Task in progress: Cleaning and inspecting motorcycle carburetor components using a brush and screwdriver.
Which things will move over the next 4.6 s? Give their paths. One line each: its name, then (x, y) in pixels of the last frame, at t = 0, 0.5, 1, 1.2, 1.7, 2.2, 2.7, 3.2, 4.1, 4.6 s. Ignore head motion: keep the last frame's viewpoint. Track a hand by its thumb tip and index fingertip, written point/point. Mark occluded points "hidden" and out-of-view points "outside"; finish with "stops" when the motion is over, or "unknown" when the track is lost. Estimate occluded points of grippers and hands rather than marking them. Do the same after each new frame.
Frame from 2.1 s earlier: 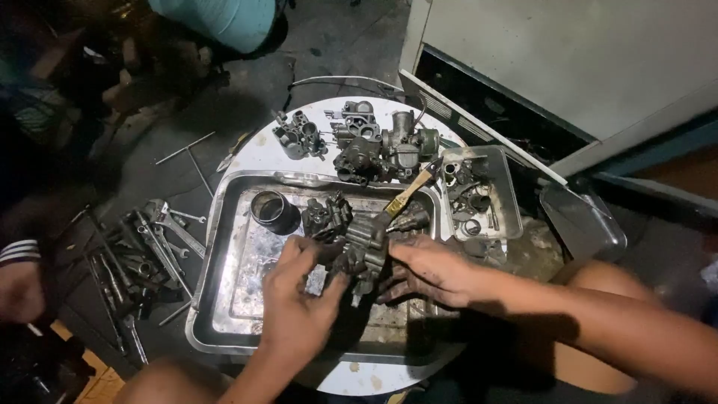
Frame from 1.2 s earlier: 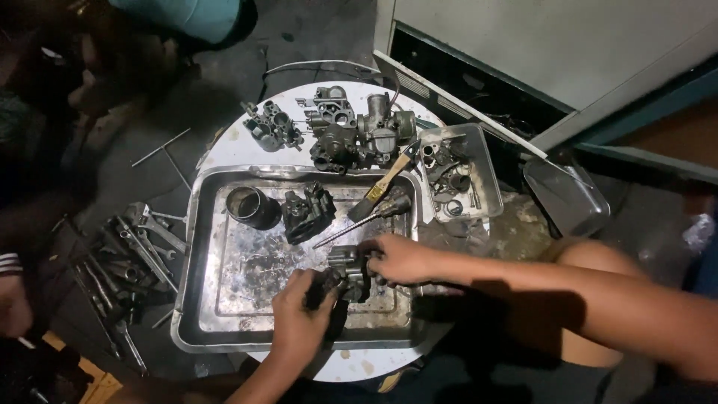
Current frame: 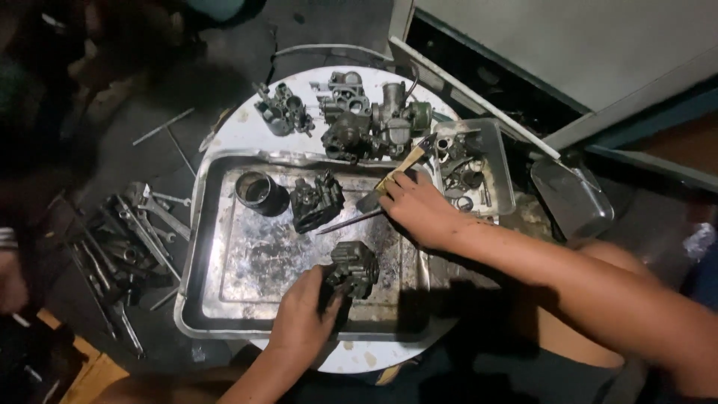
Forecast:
small grey carburetor body: (352, 269) (350, 253) (349, 248) (351, 246) (361, 251) (365, 249) (366, 245) (366, 243) (371, 242) (375, 242)
long screwdriver with dark handle: (368, 214) (414, 192) (396, 194) (394, 188) (373, 191) (365, 208) (358, 206) (360, 202) (374, 185) (389, 161)
left hand: (335, 299)/(329, 275) (342, 277)/(318, 242) (349, 263)/(343, 253) (351, 262)/(341, 254) (359, 264)/(354, 254) (365, 257)/(363, 252) (368, 251)/(348, 231) (368, 252)/(346, 229) (382, 260)/(357, 223) (370, 265)/(363, 234)
right hand: (418, 216)/(386, 199) (436, 179)/(423, 172) (429, 175)/(425, 160) (429, 180)/(424, 153) (431, 184)/(422, 135) (419, 206)/(406, 155) (410, 197)/(395, 152) (403, 196)/(392, 148) (401, 175)/(383, 125) (410, 174)/(393, 123)

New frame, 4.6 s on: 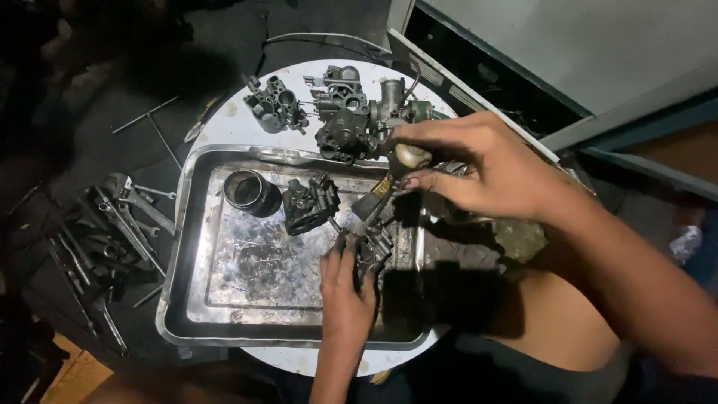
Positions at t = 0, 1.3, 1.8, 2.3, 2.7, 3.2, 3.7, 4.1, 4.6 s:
long screwdriver with dark handle: (394, 189) (398, 193) (398, 191) (401, 190) (406, 190) (410, 186) (405, 207) (433, 221) (435, 218)
left hand: (363, 271)/(356, 239) (363, 274)/(356, 243) (366, 273)/(357, 243) (367, 240)/(365, 201) (378, 222)/(388, 215) (386, 256)/(367, 229) (371, 276)/(372, 240) (365, 282)/(367, 240) (365, 279)/(374, 246)
right hand: (411, 187)/(393, 132) (402, 166)/(429, 133) (432, 184)/(395, 146) (407, 175)/(403, 124) (412, 202)/(391, 134) (428, 198)/(411, 168) (459, 204)/(434, 197) (456, 227)/(457, 218) (458, 226)/(471, 220)

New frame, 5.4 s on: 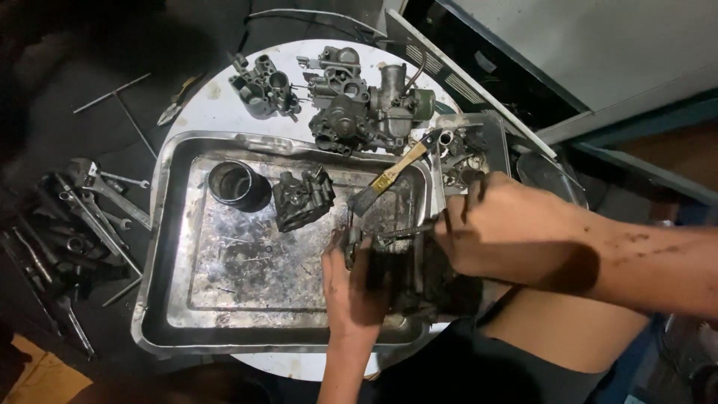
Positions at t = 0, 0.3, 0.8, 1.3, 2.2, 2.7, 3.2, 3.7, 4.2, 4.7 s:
long screwdriver with dark handle: (431, 228) (430, 221) (428, 233) (432, 241) (483, 178) (466, 202) (430, 194) (420, 199) (452, 193) (454, 195)
left hand: (383, 265)/(368, 239) (381, 265)/(371, 244) (380, 272)/(375, 239) (374, 277)/(350, 226) (382, 268)/(374, 230) (381, 263)/(377, 238) (350, 249)/(353, 232) (359, 259)/(363, 231) (369, 260)/(371, 234) (371, 261)/(360, 232)
right hand: (461, 245)/(464, 227) (470, 223)/(499, 235) (442, 260)/(484, 226) (450, 264)/(484, 235) (489, 193)/(506, 210) (481, 219)/(482, 166) (441, 203)/(446, 154) (433, 205)/(430, 180) (453, 191)/(467, 159) (474, 174)/(481, 148)

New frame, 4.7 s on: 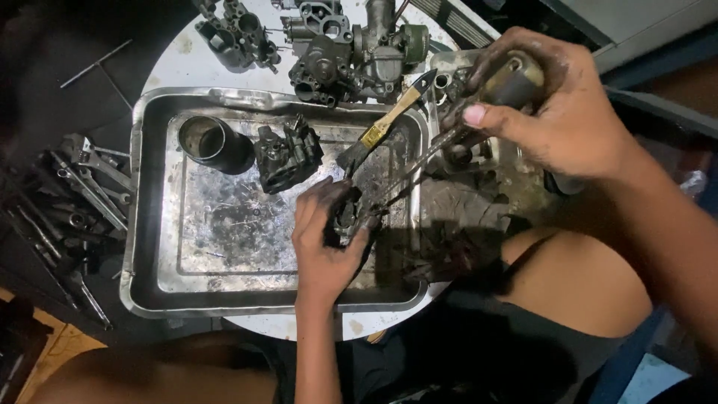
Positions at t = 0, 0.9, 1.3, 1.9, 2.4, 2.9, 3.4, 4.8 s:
small grey carburetor body: (355, 217) (333, 211) (333, 211) (333, 211) (333, 211) (350, 218) (357, 219) (357, 214)
long screwdriver with dark handle: (445, 139) (407, 200) (390, 221) (386, 225) (375, 231) (421, 166) (454, 164) (457, 179)
left hand: (362, 222)/(348, 191) (356, 235)/(358, 214) (376, 249)/(375, 221) (382, 251)/(392, 238) (365, 246)/(381, 250) (357, 235)/(309, 184) (365, 239)/(334, 202) (367, 236)/(327, 199)
right hand: (467, 112)/(476, 81) (437, 213)/(414, 182) (420, 232)/(399, 197) (420, 250)/(395, 205) (425, 241)/(399, 202) (461, 180)/(459, 129) (492, 175)/(483, 116) (505, 198)/(477, 147)

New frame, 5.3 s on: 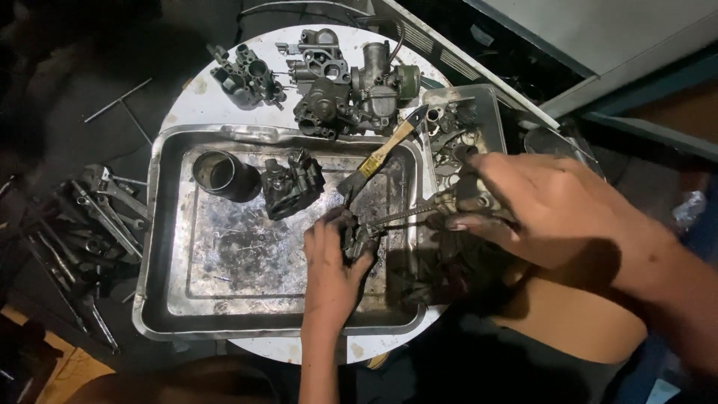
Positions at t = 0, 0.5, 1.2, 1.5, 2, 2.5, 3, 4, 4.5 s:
small grey carburetor body: (356, 237) (355, 239) (357, 238) (357, 238) (356, 238) (354, 236) (346, 242) (330, 249) (332, 247)
long screwdriver with dark handle: (438, 206) (424, 205) (422, 220) (418, 205) (415, 193) (422, 196) (412, 174) (380, 196) (372, 186)
left hand: (366, 257)/(336, 225) (365, 256)/(340, 230) (366, 256)/(335, 224) (367, 257)/(337, 225) (366, 258)/(341, 227) (366, 256)/(335, 223) (367, 260)/(325, 232) (339, 278)/(299, 248) (354, 267)/(303, 235)
right hand: (463, 229)/(469, 174) (461, 217)/(454, 177) (482, 236)/(440, 210) (476, 233)/(452, 163) (465, 203)/(479, 158) (492, 194)/(488, 139) (437, 153)/(436, 135) (424, 171)/(392, 173) (416, 146)/(389, 145)

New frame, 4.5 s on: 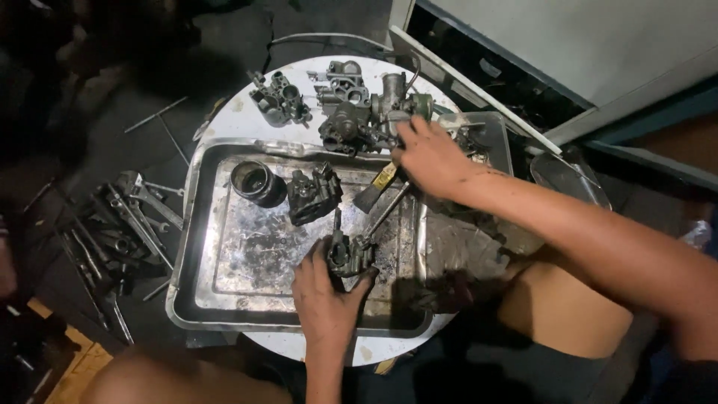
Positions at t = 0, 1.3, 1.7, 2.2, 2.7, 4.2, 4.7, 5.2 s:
small grey carburetor body: (350, 255) (353, 260) (362, 257) (361, 255) (353, 256) (339, 257) (331, 255) (331, 255)
paintbrush with yellow wooden handle: (386, 176) (225, 155) (217, 175) (224, 179) (322, 197) (379, 257) (384, 257) (385, 254)
left hand: (368, 275)/(324, 243) (365, 285)/(333, 246) (371, 285)/(334, 243) (371, 282)/(334, 242) (362, 278)/(331, 247) (358, 274)/(325, 257) (344, 271)/(331, 257) (339, 264)/(332, 254)
right hand: (429, 168)/(404, 166) (226, 155)/(225, 131) (227, 183)/(221, 173) (232, 185)/(230, 173) (346, 177)/(352, 166) (400, 263)/(384, 262) (397, 278)/(383, 266) (405, 264)/(383, 257)

